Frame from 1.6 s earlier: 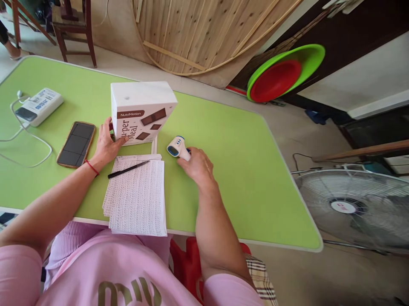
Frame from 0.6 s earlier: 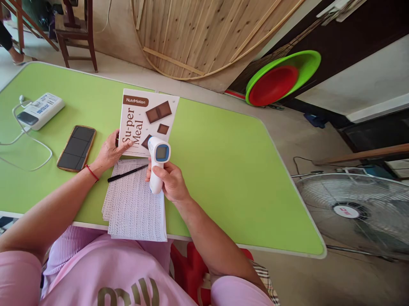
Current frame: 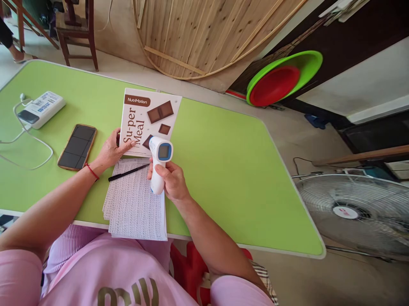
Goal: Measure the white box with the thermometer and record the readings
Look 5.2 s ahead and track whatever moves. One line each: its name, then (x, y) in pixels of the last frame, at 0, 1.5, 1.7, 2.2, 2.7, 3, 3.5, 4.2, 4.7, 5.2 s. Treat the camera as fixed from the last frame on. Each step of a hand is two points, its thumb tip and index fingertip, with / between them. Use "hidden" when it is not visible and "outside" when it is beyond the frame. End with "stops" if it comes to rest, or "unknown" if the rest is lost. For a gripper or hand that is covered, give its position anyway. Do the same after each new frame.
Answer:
white Super Meal box: (148, 122) (148, 123) (149, 123) (144, 119) (142, 117) stops
white and blue infrared thermometer: (160, 160) (158, 161) (157, 161) (173, 153) (180, 155) (187, 158) stops
black pen: (128, 172) (128, 172) (128, 172) (128, 172) (128, 172) (127, 173) (202, 167) (173, 166) (169, 167) (168, 167)
left hand: (136, 142)/(127, 137) (138, 146)/(131, 135) (138, 144)/(131, 134) (128, 144)/(117, 118) (123, 137)/(115, 128) (136, 151)/(139, 150) (141, 162)/(141, 158) (137, 162)/(139, 162) stops
right hand: (154, 165)/(150, 164) (151, 166)/(152, 166) (150, 166)/(152, 167) (168, 164)/(171, 150) (180, 159)/(179, 147) (141, 169)/(135, 168) (172, 154)/(176, 157) (150, 160)/(154, 164) (148, 161)/(150, 164) (147, 161)/(150, 165)

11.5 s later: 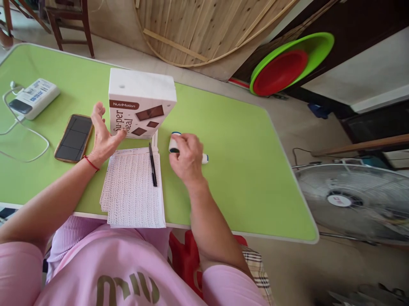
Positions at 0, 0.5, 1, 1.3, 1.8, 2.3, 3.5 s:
white and blue infrared thermometer: (181, 146) (181, 137) (154, 149) stops
right hand: (175, 152)/(168, 137) (173, 148)/(179, 140) (149, 155)/(149, 158) stops

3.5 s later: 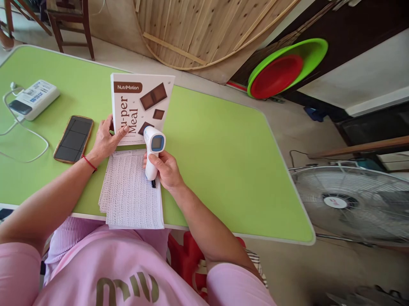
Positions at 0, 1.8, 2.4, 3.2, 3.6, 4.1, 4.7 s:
white and blue infrared thermometer: (153, 150) (178, 142) (182, 147) stops
black pen: (153, 184) (153, 184) (164, 160) (171, 155) (166, 159) stops
left hand: (128, 127)/(123, 121) (118, 133)/(112, 109) (134, 151)/(133, 148) (134, 155)/(136, 152) stops
right hand: (148, 155)/(148, 158) (180, 149)/(182, 141) (162, 152)/(155, 142) (146, 152)/(147, 153) stops

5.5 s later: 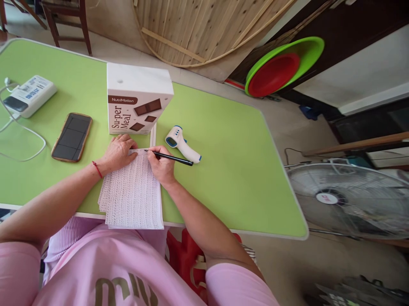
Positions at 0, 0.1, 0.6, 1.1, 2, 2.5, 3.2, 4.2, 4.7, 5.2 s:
white Super Meal box: (137, 100) (137, 100) (137, 100) (137, 100) (138, 104) (140, 110) (140, 110) (141, 110) stops
white and blue infrared thermometer: (181, 144) (181, 144) (181, 144) (181, 144) (177, 140) (148, 156) (147, 153) (147, 153) (147, 153) (172, 154)
black pen: (169, 157) (170, 157) (170, 157) (168, 157) (183, 155) (165, 178) (164, 177) (168, 175) (168, 174) (192, 165)
left hand: (134, 152)/(135, 151) (134, 152)/(135, 151) (133, 153)/(135, 151) (134, 152)/(135, 151) (128, 130)/(111, 103) (122, 123)/(118, 117) (126, 125)/(116, 117) (129, 128)/(118, 120) (130, 130)/(122, 117) (127, 132)/(119, 111)
right hand: (148, 151)/(147, 152) (149, 151)/(148, 152) (148, 151)/(148, 153) (147, 151)/(147, 152) (171, 145)/(183, 143) (144, 164)/(151, 159) (143, 162)/(149, 158) (144, 162)/(152, 156) (143, 161)/(152, 156) (172, 163)/(181, 156)

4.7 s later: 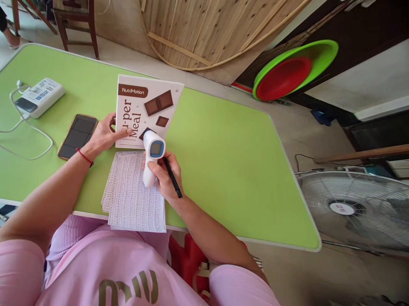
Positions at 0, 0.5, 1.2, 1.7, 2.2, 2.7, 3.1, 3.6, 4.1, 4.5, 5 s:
white and blue infrared thermometer: (152, 155) (176, 156) stops
black pen: (172, 177) (197, 168) (199, 164) (177, 172) (165, 168) (163, 167) (165, 166) (163, 167) (166, 167) stops
left hand: (135, 131)/(127, 118) (132, 134)/(125, 113) (138, 155)/(135, 153) (133, 156)/(136, 155) stops
right hand: (147, 163)/(156, 157) (176, 165)/(186, 159) (182, 152)/(183, 146) (156, 158)/(156, 158) (147, 158)/(150, 160) (145, 158)/(148, 160) (147, 157)/(149, 160) (147, 158)/(149, 160) (149, 157)/(151, 159) stops

